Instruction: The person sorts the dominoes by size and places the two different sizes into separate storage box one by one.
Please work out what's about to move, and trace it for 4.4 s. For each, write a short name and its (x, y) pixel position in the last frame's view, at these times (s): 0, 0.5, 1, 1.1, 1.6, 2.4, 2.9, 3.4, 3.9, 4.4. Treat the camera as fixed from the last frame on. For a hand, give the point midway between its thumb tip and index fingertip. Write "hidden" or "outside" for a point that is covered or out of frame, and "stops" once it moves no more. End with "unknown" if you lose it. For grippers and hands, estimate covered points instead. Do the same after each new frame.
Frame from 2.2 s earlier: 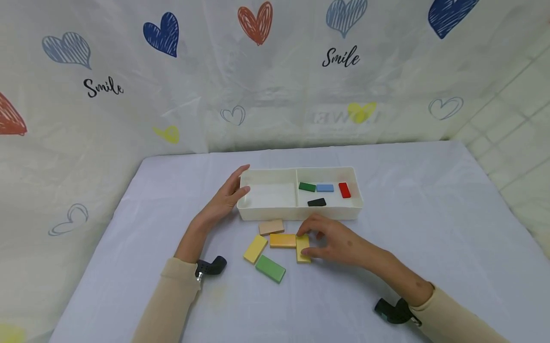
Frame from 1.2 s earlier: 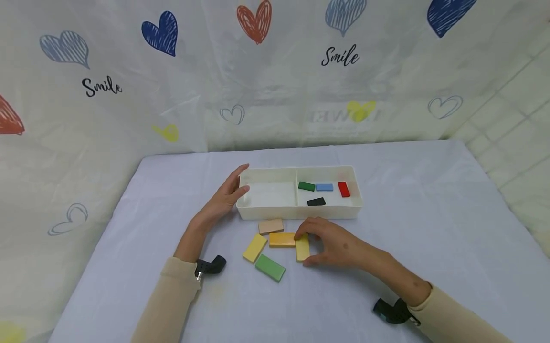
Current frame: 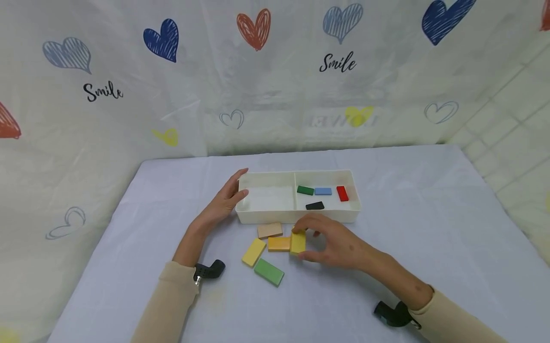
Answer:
large yellow domino: (298, 243) (297, 236) (295, 226) (295, 224) (293, 214) (291, 204) (290, 201) stops
right hand: (303, 247) (302, 240) (299, 232) (299, 230) (297, 221) (296, 210) (294, 207) stops

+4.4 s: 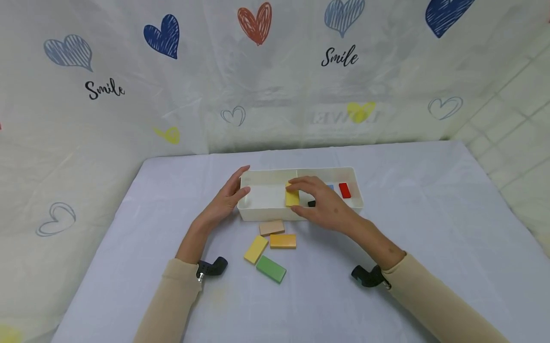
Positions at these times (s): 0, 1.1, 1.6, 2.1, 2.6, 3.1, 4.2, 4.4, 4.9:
right hand: (297, 201) (299, 207) (298, 212) (296, 218) (296, 224) (294, 231) (294, 245) (295, 248) (295, 251)

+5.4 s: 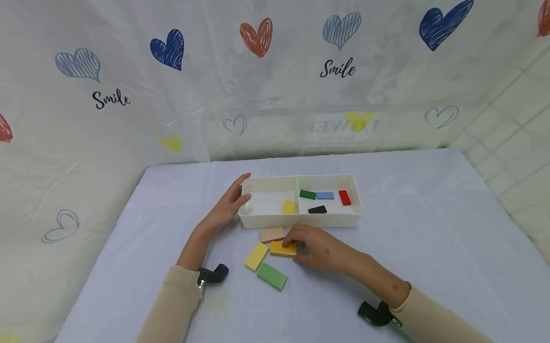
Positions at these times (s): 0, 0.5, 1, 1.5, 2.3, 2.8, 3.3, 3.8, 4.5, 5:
large orange domino: (284, 249) (282, 249) (283, 247) (283, 247) (282, 239) (281, 231) (284, 216) (284, 212) (286, 202) (287, 197)
right hand: (294, 255) (294, 255) (294, 251) (293, 246) (292, 242) (293, 234) (297, 221) (297, 217) (298, 206) (299, 200)

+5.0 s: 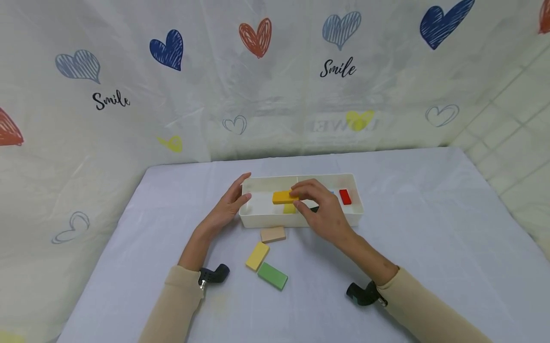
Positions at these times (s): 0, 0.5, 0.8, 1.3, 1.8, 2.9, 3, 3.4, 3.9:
large orange domino: (286, 197) (288, 193) (288, 191) (288, 189) (285, 188) (282, 183) (282, 184) (281, 193) (281, 193)
right hand: (299, 201) (300, 196) (300, 193) (300, 191) (296, 189) (293, 183) stops

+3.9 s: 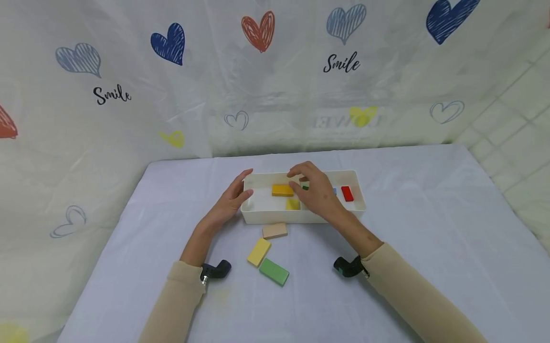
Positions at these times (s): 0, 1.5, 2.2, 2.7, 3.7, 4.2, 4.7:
right hand: (295, 181) (296, 196) (295, 204) (293, 212) (287, 238) (285, 253) (281, 267)

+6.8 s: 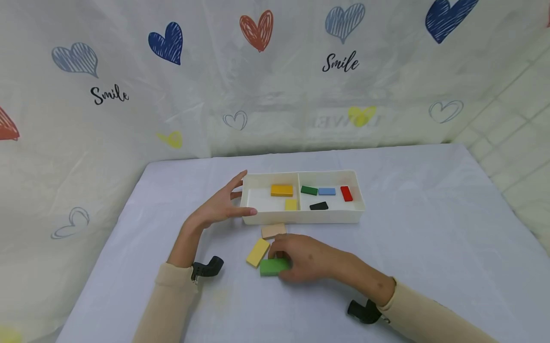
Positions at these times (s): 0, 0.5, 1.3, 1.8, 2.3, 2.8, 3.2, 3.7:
large light green domino: (275, 268) (272, 257) (270, 243) (270, 236) (271, 227) (272, 217) (273, 210) (274, 204)
right hand: (282, 271) (280, 261) (277, 246) (276, 240) (278, 231) (280, 221) (279, 215) (281, 207)

